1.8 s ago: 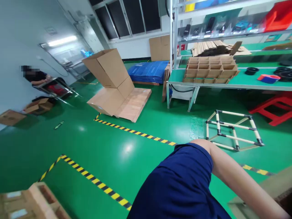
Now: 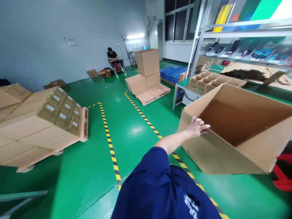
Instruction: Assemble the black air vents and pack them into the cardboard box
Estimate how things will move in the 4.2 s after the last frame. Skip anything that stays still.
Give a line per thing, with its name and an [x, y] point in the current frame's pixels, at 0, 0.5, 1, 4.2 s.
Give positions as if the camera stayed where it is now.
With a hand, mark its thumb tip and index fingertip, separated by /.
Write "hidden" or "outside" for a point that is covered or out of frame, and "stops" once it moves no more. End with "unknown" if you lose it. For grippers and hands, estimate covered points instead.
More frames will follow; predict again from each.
large open cardboard box: [237, 131] [242, 133] [244, 116] outside
left hand: [208, 132]/[209, 127] [207, 129]/[205, 127] [198, 118]/[200, 117] [287, 166]/[268, 153]

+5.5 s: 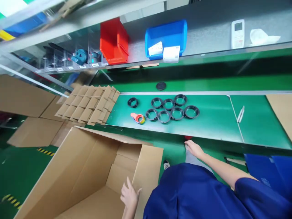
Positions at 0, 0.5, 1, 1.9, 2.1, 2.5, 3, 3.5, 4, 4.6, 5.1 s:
large open cardboard box: [96, 176] [101, 196] stops
round black louvered air vent: [161, 86] [161, 86] [159, 86] [189, 101] [189, 108] [193, 109] [191, 109] [192, 109] [192, 108] [188, 117] [197, 109]
left hand: [136, 188]/[129, 179] [164, 107]/[161, 103] [157, 86]/[156, 88] [177, 101]/[178, 101] [176, 105]/[186, 102] [180, 107]/[188, 103] [179, 106]/[190, 103] [178, 106]/[185, 103] [178, 106]/[189, 103] [180, 114]/[187, 115] [176, 123]/[180, 124]
right hand: [189, 147]/[184, 144] [209, 108]/[209, 112] [212, 115]/[212, 117] [193, 98]/[188, 98] [193, 105]/[188, 102] [196, 106]/[188, 108] [203, 95]/[192, 104] [205, 98]/[192, 105] [203, 96]/[192, 104] [187, 126]/[182, 111] [192, 114]/[192, 103]

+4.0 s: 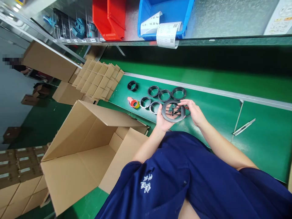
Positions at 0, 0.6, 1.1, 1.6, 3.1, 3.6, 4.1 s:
round black louvered air vent: [173, 111] [175, 116] [189, 110] [191, 107] [222, 128] [192, 112] [185, 121]
left hand: [162, 104]/[175, 104] [168, 111]/[176, 113] [164, 118]/[167, 119] [185, 112]/[182, 110] outside [202, 125]/[207, 112] [189, 133]/[198, 120]
right hand: [190, 101]/[179, 106] [172, 124]/[173, 108] [183, 113]/[188, 101] [186, 107]/[193, 100] unknown

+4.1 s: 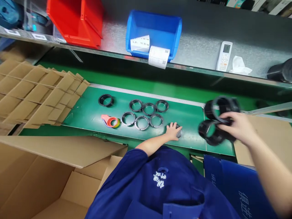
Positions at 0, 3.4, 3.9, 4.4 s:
round black louvered air vent: [176, 131] [153, 149] [146, 163] [147, 180]
bunch of black plastic rings: [219, 122] [176, 116] stops
left hand: [179, 141]/[182, 127] [158, 149]/[145, 139] [155, 157]/[138, 148] [158, 171]/[138, 164]

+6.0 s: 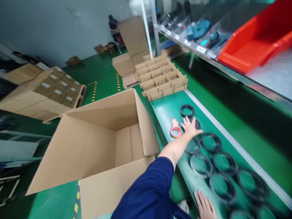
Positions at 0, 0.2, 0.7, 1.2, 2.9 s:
round black louvered air vent: [195, 125] [194, 126] [193, 129] [170, 183] outside
single black plastic ring: [187, 111] [187, 111] [187, 111] [186, 112] outside
left hand: [202, 133]/[193, 118] [198, 135]/[194, 118] [199, 137]/[187, 120] [171, 197]/[165, 168] outside
right hand: [198, 214]/[195, 196] [201, 217]/[195, 194] [195, 214]/[190, 191] [187, 118]/[188, 114] unknown

